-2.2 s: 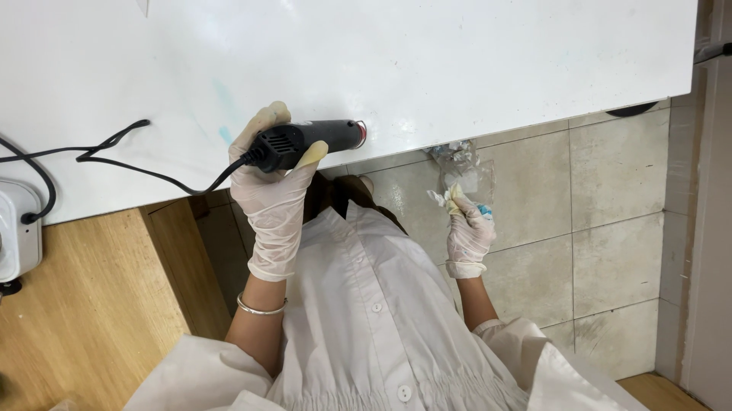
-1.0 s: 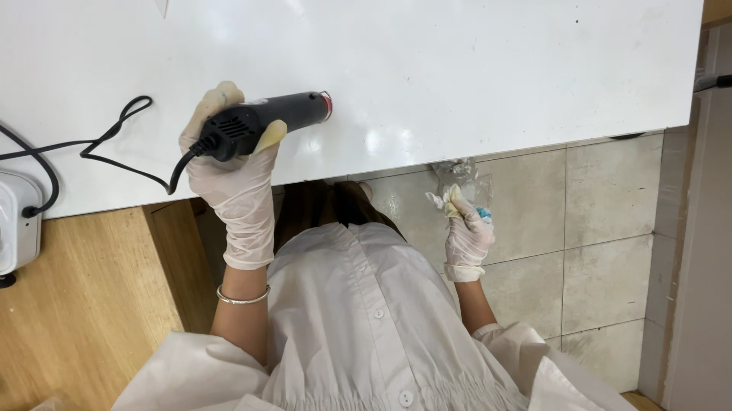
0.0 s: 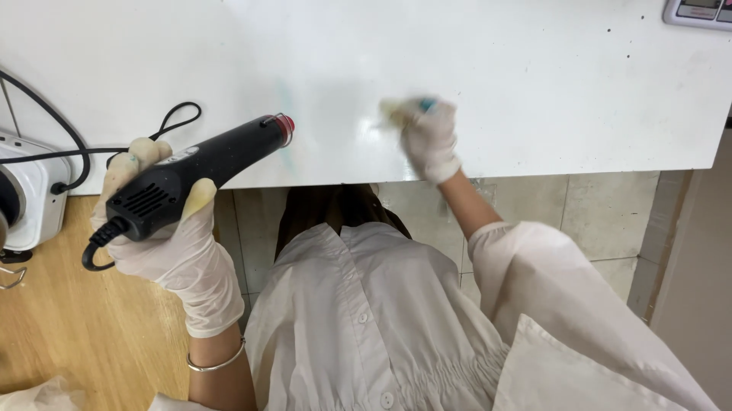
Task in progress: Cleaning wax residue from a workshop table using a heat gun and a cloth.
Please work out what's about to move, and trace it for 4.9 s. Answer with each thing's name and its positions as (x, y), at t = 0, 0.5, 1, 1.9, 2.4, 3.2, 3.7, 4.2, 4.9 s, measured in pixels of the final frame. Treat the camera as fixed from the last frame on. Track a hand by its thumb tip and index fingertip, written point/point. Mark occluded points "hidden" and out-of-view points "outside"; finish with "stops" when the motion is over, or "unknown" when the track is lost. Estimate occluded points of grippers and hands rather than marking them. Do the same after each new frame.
black heat gun with red nozzle: (200, 171) (157, 165) (104, 182) (84, 202) (204, 146) (354, 172) (361, 178) (369, 174) (389, 168)
crumpled white wiping cloth: (389, 115) (414, 65) (388, 56) (332, 141) (373, 172) (537, 194) (531, 203) stops
left hand: (214, 182)/(137, 165) (169, 173)/(84, 167) (122, 193)/(43, 184) (122, 215)/(16, 222) (230, 154)/(150, 122) (369, 181)/(323, 144) (373, 187)/(325, 155) (378, 183)/(333, 150) (397, 178)/(355, 141)
right hand: (389, 108)/(388, 112) (420, 52)/(417, 60) (397, 53)/(390, 55) (339, 129)/(338, 132) (378, 168)/(372, 154) (545, 195)/(554, 188) (538, 204)/(547, 198) stops

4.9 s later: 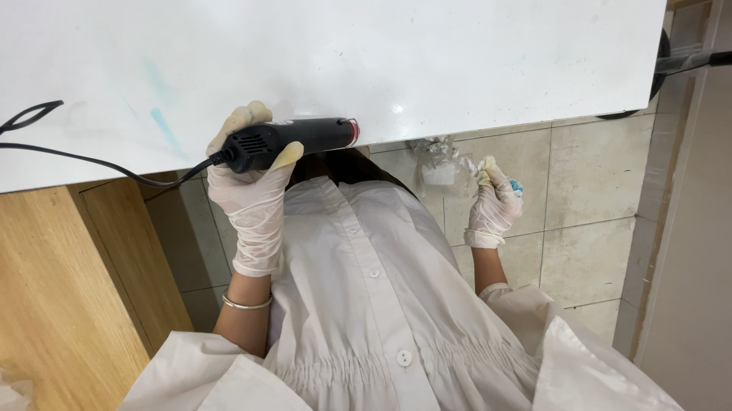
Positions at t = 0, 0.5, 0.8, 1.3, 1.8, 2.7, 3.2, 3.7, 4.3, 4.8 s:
black heat gun with red nozzle: (291, 139) (296, 133) (296, 115) (285, 76) (223, 99) (170, 92) (144, 117) (196, 108) (195, 109) (166, 119)
crumpled white wiping cloth: (477, 170) (478, 174) (478, 178) (480, 170) (432, 167) (337, 160) (297, 96) (380, 107) (423, 94) (352, 68)
left hand: (302, 150)/(246, 112) (306, 143)/(253, 106) (308, 127)/(253, 93) (302, 92)/(235, 55) (246, 108)/(160, 82) (192, 103)/(99, 81) (165, 128)/(72, 117) (213, 122)/(127, 98) (215, 116)/(129, 96) (185, 121)/(85, 92)

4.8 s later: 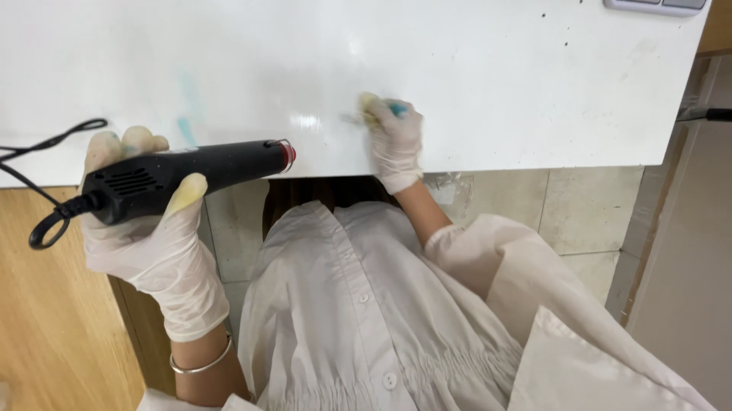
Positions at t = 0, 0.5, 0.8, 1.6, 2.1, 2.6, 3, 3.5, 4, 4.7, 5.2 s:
black heat gun with red nozzle: (189, 175) (198, 189) (229, 189) (305, 91) (312, 73) (321, 45) (329, 40) (307, 7) (379, 17) (314, 93) (205, 205)
crumpled white wiping cloth: (364, 112) (436, 194) (430, 215) (448, 230) (449, 228) (453, 212) (563, 78) (554, 23) (587, 89) (532, 141) (352, 243)
left hand: (208, 179)/(112, 147) (220, 194)/(144, 169) (241, 198)/(175, 170) (307, 93)/(253, 54) (310, 72)/(257, 35) (318, 42)/(265, 5) (322, 33)/outside outside (372, 6)/outside (288, 71)/(268, 61) (183, 207)/(180, 190)
right hand: (352, 128)/(348, 124) (444, 193)/(442, 183) (439, 212)/(438, 200) (454, 231)/(462, 220) (457, 233)/(464, 222) (460, 218)/(469, 206) (559, 86)/(561, 77) (542, 28)/(536, 24) (582, 90)/(592, 81) (562, 117)/(572, 126) (200, 221)/(192, 146)

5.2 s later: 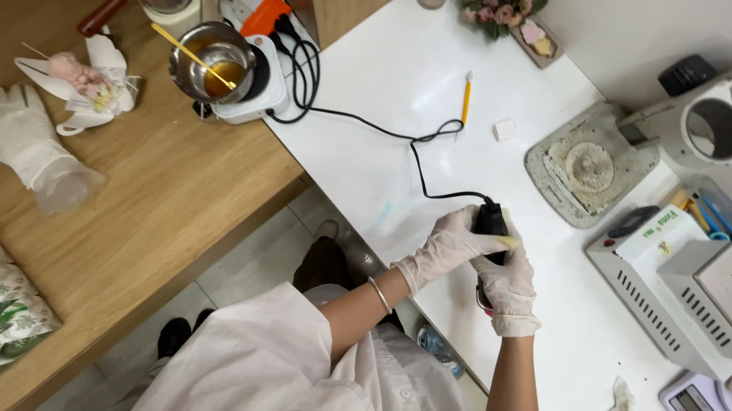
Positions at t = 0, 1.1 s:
black heat gun with red nozzle: (491, 249) (472, 261)
left hand: (509, 245)/(491, 227) outside
right hand: (468, 249)/(515, 216) (457, 255)/(478, 240)

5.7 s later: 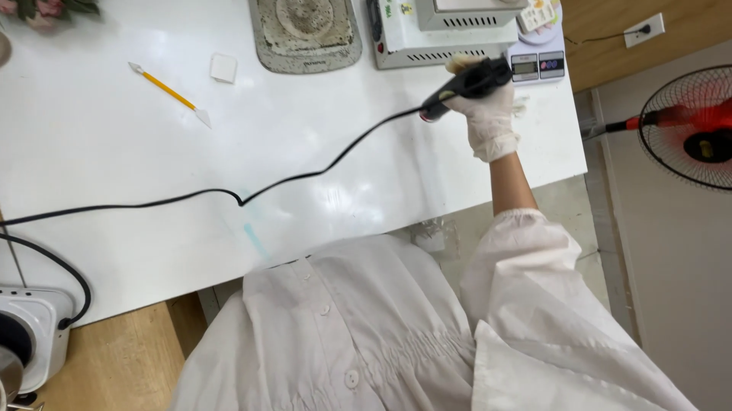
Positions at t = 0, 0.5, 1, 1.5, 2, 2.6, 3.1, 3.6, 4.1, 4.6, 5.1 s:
black heat gun with red nozzle: (469, 86) (450, 54) (354, 93) (364, 98) (367, 89) (338, 98) (284, 134) (315, 142) (325, 155) (370, 167) (408, 183)
crumpled white wiping cloth: (519, 107) (519, 107) (519, 107) (519, 107) (497, 108) (411, 87) (351, 119) (383, 169) (472, 150) (465, 195) (489, 205)
right hand: (443, 103)/(458, 63) (423, 63)/(437, 31) (353, 107)/(370, 60) (514, 110)/(519, 96) (482, 118)/(488, 109) (407, 95)/(408, 89) (376, 127)/(373, 126) (372, 180)/(369, 176) (459, 166)/(464, 177) (456, 208)/(458, 211) (472, 219)/(476, 214)

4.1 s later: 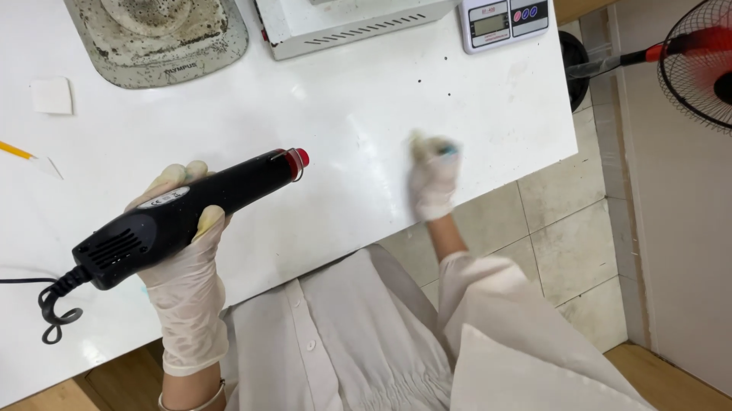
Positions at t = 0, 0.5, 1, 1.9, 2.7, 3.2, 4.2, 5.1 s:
black heat gun with red nozzle: (190, 213) (272, 202) (341, 196) (353, 207) (355, 215) (354, 233) (296, 291) (295, 277)
crumpled white wiping cloth: (416, 146) (426, 188) (460, 193) (452, 185) (449, 180) (459, 191) (383, 219) (482, 145)
left hand: (227, 208)/(178, 183) (301, 202)/(262, 174) (369, 204)/(337, 171) (377, 216)/(353, 182) (380, 223)/(353, 194) (379, 236)/(354, 209) (324, 283)/(281, 263) (322, 270)/(278, 248)
right hand: (420, 147)/(428, 159) (429, 188)/(431, 192) (450, 196)/(455, 190) (442, 188)/(446, 181) (440, 177)/(446, 170) (447, 183)/(451, 177) (376, 210)/(375, 208) (467, 136)/(475, 136)

